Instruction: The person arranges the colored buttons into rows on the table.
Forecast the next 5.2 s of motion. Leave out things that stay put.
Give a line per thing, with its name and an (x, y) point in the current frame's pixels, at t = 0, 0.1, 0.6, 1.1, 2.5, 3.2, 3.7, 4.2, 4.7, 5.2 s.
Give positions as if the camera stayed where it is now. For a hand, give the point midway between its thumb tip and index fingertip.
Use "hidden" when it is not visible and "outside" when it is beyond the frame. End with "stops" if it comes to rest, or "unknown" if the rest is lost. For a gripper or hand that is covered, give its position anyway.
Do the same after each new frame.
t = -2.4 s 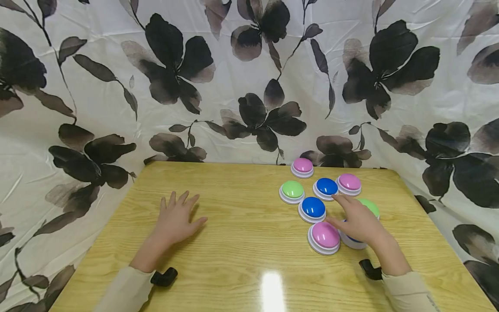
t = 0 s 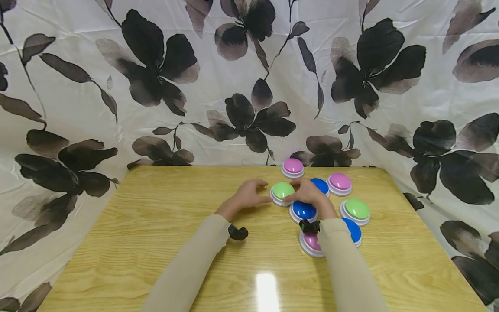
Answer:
green button: (283, 193) (283, 193) (281, 193) (269, 192) (264, 194) stops
left hand: (263, 191) (265, 191) (268, 193) (257, 192) (251, 195) (248, 195) (266, 215) (285, 230) (301, 234) (303, 236)
right hand: (278, 191) (278, 192) (277, 193) (267, 192) (261, 194) (281, 182) (290, 203) (306, 222) (316, 232) (315, 237)

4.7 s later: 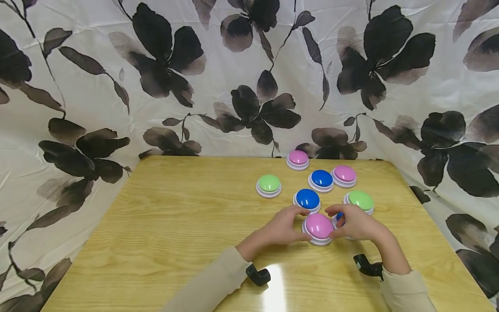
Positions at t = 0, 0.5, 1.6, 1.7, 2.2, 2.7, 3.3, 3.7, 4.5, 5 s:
pink button: (318, 228) (319, 228) (312, 228) (311, 228) (299, 217) (275, 206) (247, 192) (237, 180) stops
left hand: (303, 223) (305, 226) (303, 229) (302, 228) (288, 218) (267, 208) (237, 193) (228, 182) stops
right hand: (317, 223) (317, 227) (306, 225) (305, 225) (294, 216) (270, 206) (244, 193) (235, 182) stops

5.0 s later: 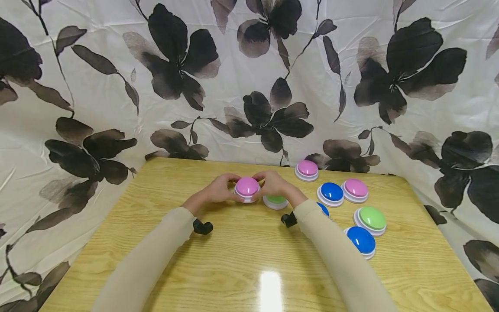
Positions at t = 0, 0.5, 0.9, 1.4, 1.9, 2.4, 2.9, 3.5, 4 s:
left hand: (237, 189) (239, 191) (240, 192) (240, 191) (240, 192) (238, 188) (258, 193) (286, 207) (299, 209)
right hand: (243, 189) (245, 191) (246, 192) (247, 191) (246, 192) (266, 183) (295, 190) (310, 201) (313, 205)

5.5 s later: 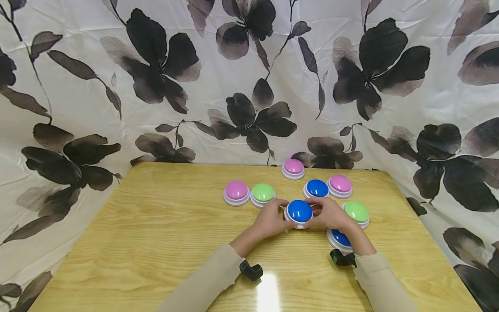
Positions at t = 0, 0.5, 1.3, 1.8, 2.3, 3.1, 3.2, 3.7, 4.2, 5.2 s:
blue button: (299, 213) (283, 214) (240, 211) (216, 198) (204, 185) (204, 181) (204, 181) (209, 185) stops
left hand: (286, 213) (271, 214) (230, 211) (207, 199) (196, 187) (196, 182) (196, 183) (200, 185) stops
right hand: (294, 212) (279, 213) (237, 210) (214, 198) (204, 185) (202, 181) (203, 181) (207, 184) stops

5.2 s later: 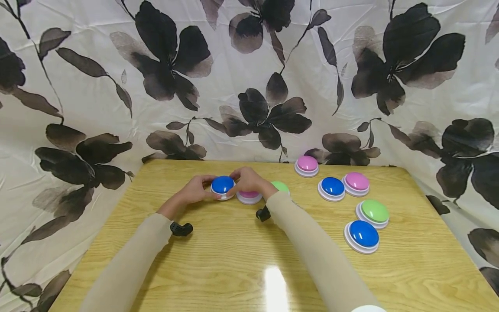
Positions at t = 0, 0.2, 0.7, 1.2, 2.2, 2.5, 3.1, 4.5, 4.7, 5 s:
blue button: (363, 236) (363, 236) (363, 236) (363, 236) (363, 236) (363, 236) (363, 236) (346, 238) (338, 238) (321, 241)
left hand: (214, 186) (214, 187) (214, 188) (214, 187) (214, 184) (222, 174) (265, 198) (303, 234) (301, 235) (293, 234)
right hand: (221, 185) (221, 186) (222, 186) (222, 185) (264, 176) (298, 185) (342, 209) (343, 235) (335, 237) (318, 239)

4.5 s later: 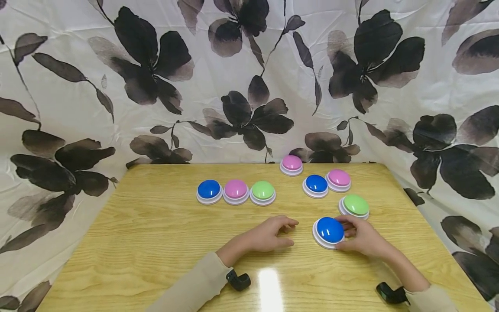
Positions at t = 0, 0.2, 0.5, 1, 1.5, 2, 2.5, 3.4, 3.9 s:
blue button: (329, 232) (322, 233) (306, 237) (289, 239) (283, 239) (280, 239) (259, 236) (213, 213) (194, 196)
left hand: (288, 231) (286, 232) (278, 231) (269, 234) (269, 237) (267, 238) (247, 236) (204, 212) (187, 198)
right hand: (325, 230) (318, 232) (302, 235) (285, 236) (280, 238) (275, 238) (255, 236) (210, 213) (193, 195)

